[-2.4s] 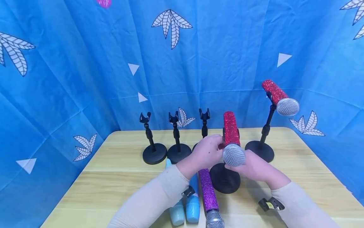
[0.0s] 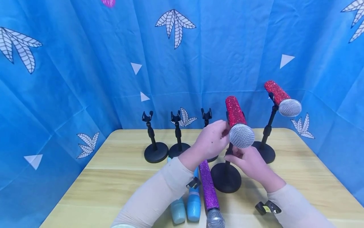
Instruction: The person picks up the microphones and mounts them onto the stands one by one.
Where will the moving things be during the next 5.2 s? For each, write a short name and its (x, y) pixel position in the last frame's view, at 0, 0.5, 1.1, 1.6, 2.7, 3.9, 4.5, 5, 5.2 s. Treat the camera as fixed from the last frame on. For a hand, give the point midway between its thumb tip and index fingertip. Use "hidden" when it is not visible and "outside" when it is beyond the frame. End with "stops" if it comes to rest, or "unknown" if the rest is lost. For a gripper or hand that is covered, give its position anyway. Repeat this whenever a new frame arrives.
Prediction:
red glitter microphone: (237, 120) (237, 120) (238, 120) (237, 120) (238, 120) (246, 101) stops
black microphone stand: (227, 163) (223, 159) (221, 158) (226, 161) (234, 160) (238, 135) (239, 134) (238, 137) (229, 134)
left hand: (229, 134) (229, 134) (230, 135) (230, 136) (221, 189) (229, 168) (230, 162) (228, 162) (226, 160)
right hand: (228, 158) (228, 156) (227, 155) (227, 157) (230, 190) (237, 165) (237, 163) (234, 164) (233, 165)

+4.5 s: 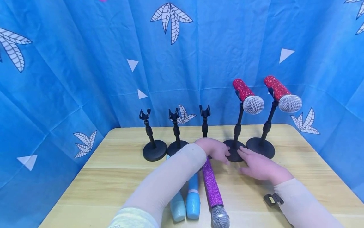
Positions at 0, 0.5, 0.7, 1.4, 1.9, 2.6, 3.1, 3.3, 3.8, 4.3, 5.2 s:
black microphone stand: (237, 133) (236, 135) (229, 128) stops
purple glitter microphone: (214, 193) (214, 193) (214, 193) (214, 193) (214, 193) (210, 199) (217, 189) (218, 184) (226, 160) (223, 133) (210, 115)
black microphone stand: (205, 131) (205, 131) (205, 131) (205, 131) (205, 131) (205, 131) (204, 134) (205, 136) (204, 145) (204, 153) (203, 156)
bright blue toy microphone: (193, 189) (193, 189) (193, 189) (193, 189) (193, 189) (180, 194) stops
pale blue toy microphone: (177, 201) (177, 201) (177, 201) (177, 201) (177, 201) (151, 205) (150, 213) (150, 213) (156, 209) (165, 206) (165, 206)
left hand: (229, 160) (227, 160) (225, 158) (194, 157) (188, 144) (200, 127) (206, 125) (206, 128) (206, 137) (205, 146) (205, 148)
right hand: (236, 160) (234, 162) (233, 163) (217, 172) (205, 184) (206, 193) (215, 182) (218, 179) (220, 156) (218, 131) (201, 117)

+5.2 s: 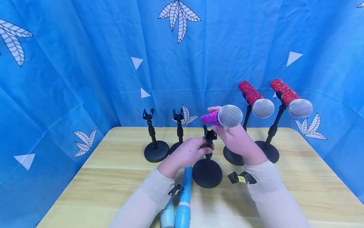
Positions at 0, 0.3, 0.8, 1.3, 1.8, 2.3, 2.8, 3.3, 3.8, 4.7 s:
purple glitter microphone: (221, 117) (216, 121) (214, 126) (216, 118) (214, 126) (213, 135) (212, 139) stops
black microphone stand: (208, 158) (209, 158) (209, 158) (209, 159) (209, 159) (208, 159) (208, 164) (207, 174) stops
right hand: (208, 119) (205, 122) (204, 124) (202, 131) (201, 130) (203, 131) (203, 133) (201, 135) (201, 135) (204, 135)

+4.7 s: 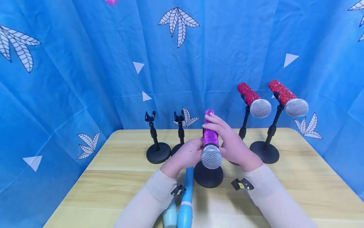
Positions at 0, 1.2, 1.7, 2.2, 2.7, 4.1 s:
right hand: (204, 135) (214, 178) stops

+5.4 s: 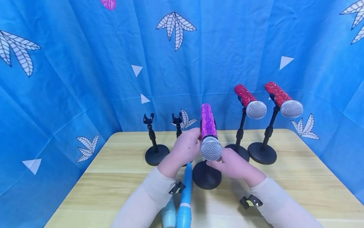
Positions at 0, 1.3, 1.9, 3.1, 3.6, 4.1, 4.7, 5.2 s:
purple glitter microphone: (209, 130) (211, 121) stops
left hand: (204, 138) (206, 128) (206, 128) (207, 128) (206, 129) (207, 129) (199, 148) (201, 185)
right hand: (205, 162) (205, 151) (205, 154) (206, 154) (204, 152) (204, 154) (210, 163) (211, 185)

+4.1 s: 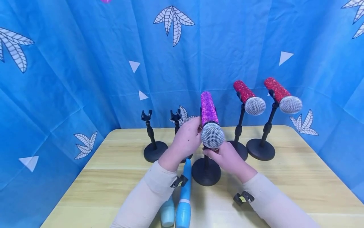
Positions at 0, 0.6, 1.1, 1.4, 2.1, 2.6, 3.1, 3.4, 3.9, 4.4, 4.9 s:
purple glitter microphone: (210, 118) (209, 119) (210, 118) (210, 118) (212, 105) (212, 100) stops
black microphone stand: (206, 158) (206, 157) (206, 157) (206, 157) (208, 140) (209, 135) stops
bright blue toy microphone: (185, 194) (185, 194) (185, 194) (185, 194) (185, 194) (185, 194) (185, 194) (185, 194) (185, 194) (197, 196) (199, 174)
left hand: (205, 126) (197, 145) (199, 182) (199, 185) (202, 167) (202, 160) (201, 160) (192, 156) (167, 142) (169, 133) (176, 127)
right hand: (202, 151) (208, 160) (209, 182) (211, 189) (210, 170) (210, 165) (208, 166) (203, 168) (190, 182) (194, 187) (200, 170)

